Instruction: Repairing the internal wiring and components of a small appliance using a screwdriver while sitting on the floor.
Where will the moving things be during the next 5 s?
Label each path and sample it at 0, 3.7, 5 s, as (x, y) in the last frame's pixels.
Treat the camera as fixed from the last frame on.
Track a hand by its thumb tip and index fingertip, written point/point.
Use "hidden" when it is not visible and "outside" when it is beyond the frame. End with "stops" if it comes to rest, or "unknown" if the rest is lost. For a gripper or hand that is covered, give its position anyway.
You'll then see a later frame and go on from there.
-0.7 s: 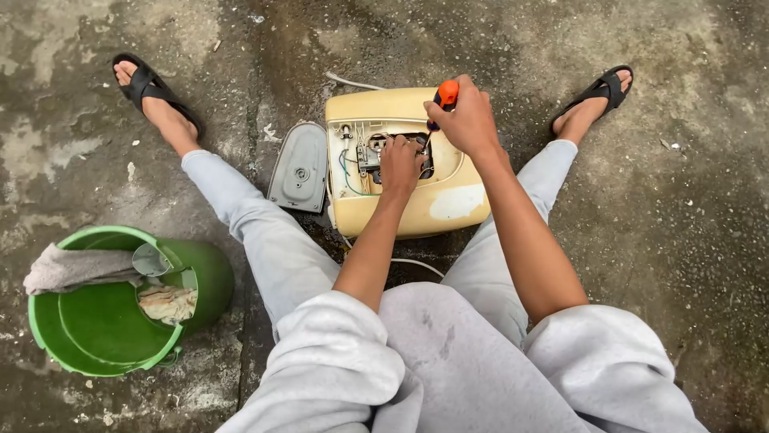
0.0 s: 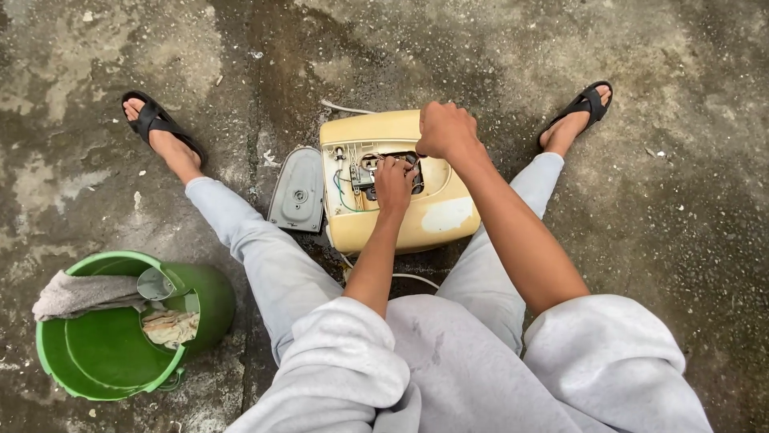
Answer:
orange and blue screwdriver: (422, 149) hidden (412, 136)
left hand: (417, 171)/(408, 170) (410, 158)/(404, 156) (408, 158)/(403, 154)

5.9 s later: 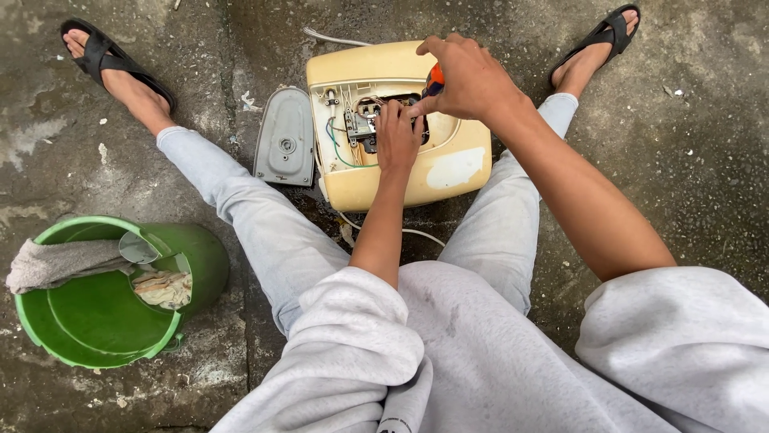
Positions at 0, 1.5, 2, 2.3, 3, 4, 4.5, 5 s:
orange and blue screwdriver: (433, 87) (420, 110) (427, 106) (432, 105) (435, 94) (425, 111) (439, 88) (441, 80)
cream-yellow water heater: (399, 126) (399, 126) (399, 126) (402, 147) (420, 166) (429, 212) stops
left hand: (419, 119)/(412, 114) (417, 127)/(408, 127) (411, 127)/(405, 124) (424, 121)/(406, 98) (420, 161)/(404, 121) (420, 132)/(407, 118) (406, 135)/(395, 127) (393, 141)/(385, 130)
right hand: (423, 114)/(427, 51) (424, 91)/(424, 57) (425, 99)/(427, 69) (435, 90)/(443, 54) (435, 89)/(435, 57) (426, 97)/(438, 64) (437, 67)/(455, 54) (438, 59)/(450, 24)

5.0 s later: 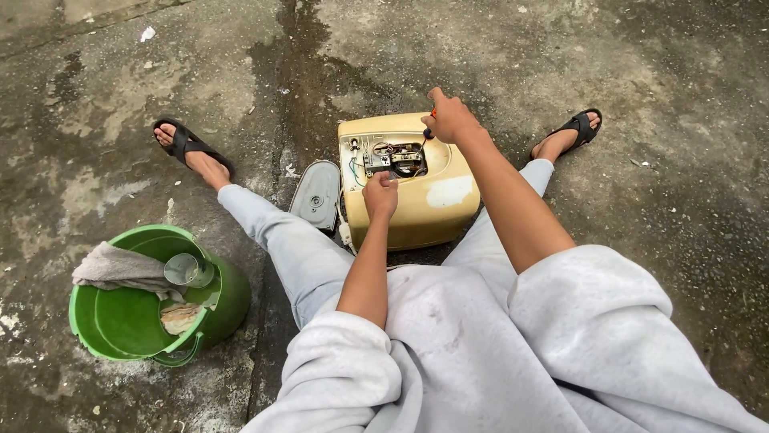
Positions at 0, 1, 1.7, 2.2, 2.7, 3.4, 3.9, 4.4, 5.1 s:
orange and blue screwdriver: (429, 131) (441, 137) (429, 139) (431, 149) (428, 153) (428, 149) (423, 142) (428, 162) (432, 158)
cream-yellow water heater: (408, 179) (410, 178) (404, 181) (420, 194) (418, 193) (424, 185) stops
left hand: (397, 183)/(391, 176) (402, 211)/(397, 191) (406, 242)/(394, 210) (378, 249)/(383, 221) (394, 256)/(390, 219) (424, 191)/(416, 190) stops
right hand: (424, 115)/(432, 95) (440, 127)/(447, 110) (429, 127)/(433, 110) (426, 135)/(426, 118) (426, 143)/(418, 105) (420, 148)/(437, 138) (420, 147)/(428, 130) (424, 149)/(432, 132) (426, 137)/(436, 132)

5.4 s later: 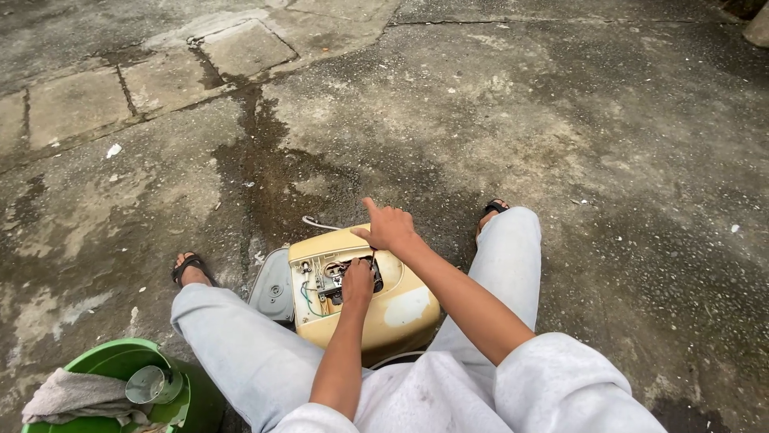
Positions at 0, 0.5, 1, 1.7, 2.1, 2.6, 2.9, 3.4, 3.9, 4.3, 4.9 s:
orange and blue screwdriver: (373, 250) (371, 246) (375, 241) (369, 231) (370, 238) (371, 254) (372, 251) (370, 239) (379, 231) (382, 231) (386, 229)
right hand: (358, 229)/(367, 203) (352, 234)/(361, 209) (363, 227)/(367, 206) (367, 237)/(358, 209) (363, 241)/(358, 214) (364, 242)/(356, 212) (366, 242)/(360, 218) (366, 229)/(374, 220) (377, 218)/(388, 216) (381, 218)/(391, 212) (384, 213)/(396, 214)

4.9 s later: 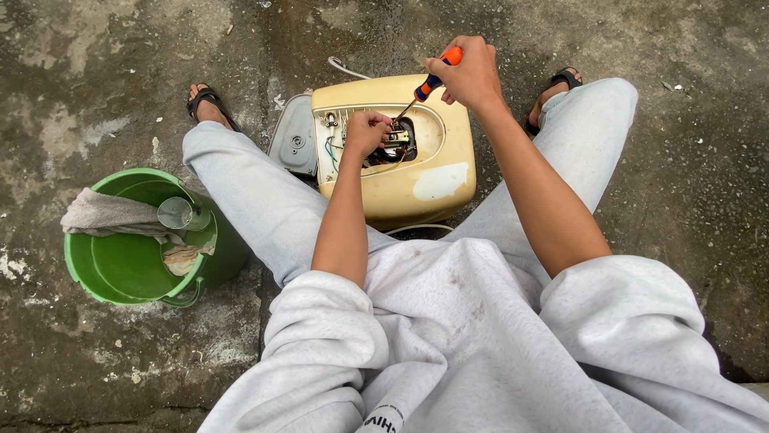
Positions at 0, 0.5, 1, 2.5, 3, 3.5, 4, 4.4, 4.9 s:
orange and blue screwdriver: (427, 88) (446, 105) (451, 110) (412, 118) (377, 89) (422, 105) (426, 128) (432, 130) (441, 97)
left hand: (382, 128)/(391, 124) (382, 123)/(388, 125) (376, 118)/(385, 121) (334, 116)/(351, 114) (297, 136)/(312, 113) (291, 171)/(300, 170) (315, 165)/(315, 169) (316, 172)/(318, 173) (301, 124)/(297, 116)
right hand: (428, 64)/(443, 68) (462, 81)/(468, 90) (476, 91)/(478, 101) (426, 101)/(433, 108) (394, 76)/(400, 75) (444, 90)/(441, 95) (450, 113)/(445, 116) (459, 118)/(454, 117) (463, 90)/(466, 90)

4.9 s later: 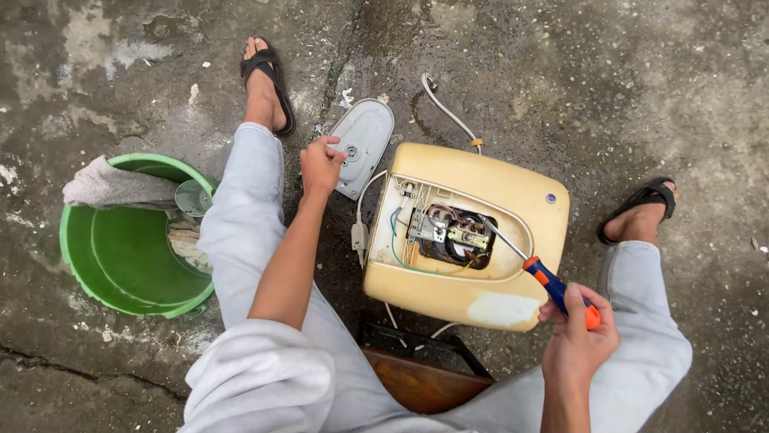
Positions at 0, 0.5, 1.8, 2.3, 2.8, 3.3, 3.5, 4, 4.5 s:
orange and blue screwdriver: (541, 274) (524, 276) (498, 199) (470, 209) (451, 200) (450, 196) (442, 191) (438, 186) (427, 176)
left hand: (341, 159)/(339, 145) (410, 219)/(412, 208) (395, 182)/(398, 173) (397, 180)/(401, 171) (401, 182)/(404, 173) (404, 185)/(406, 175) (405, 185)/(406, 175) (401, 183)/(397, 175) (409, 173)/(409, 177)
right hand: (575, 294)/(577, 289) (540, 280)/(554, 272) (512, 197)/(540, 173) (478, 208)/(503, 183) (453, 203)/(471, 177) (446, 197)/(463, 171) (439, 193)/(454, 164) (438, 192)/(446, 156) (423, 176)/(440, 151)

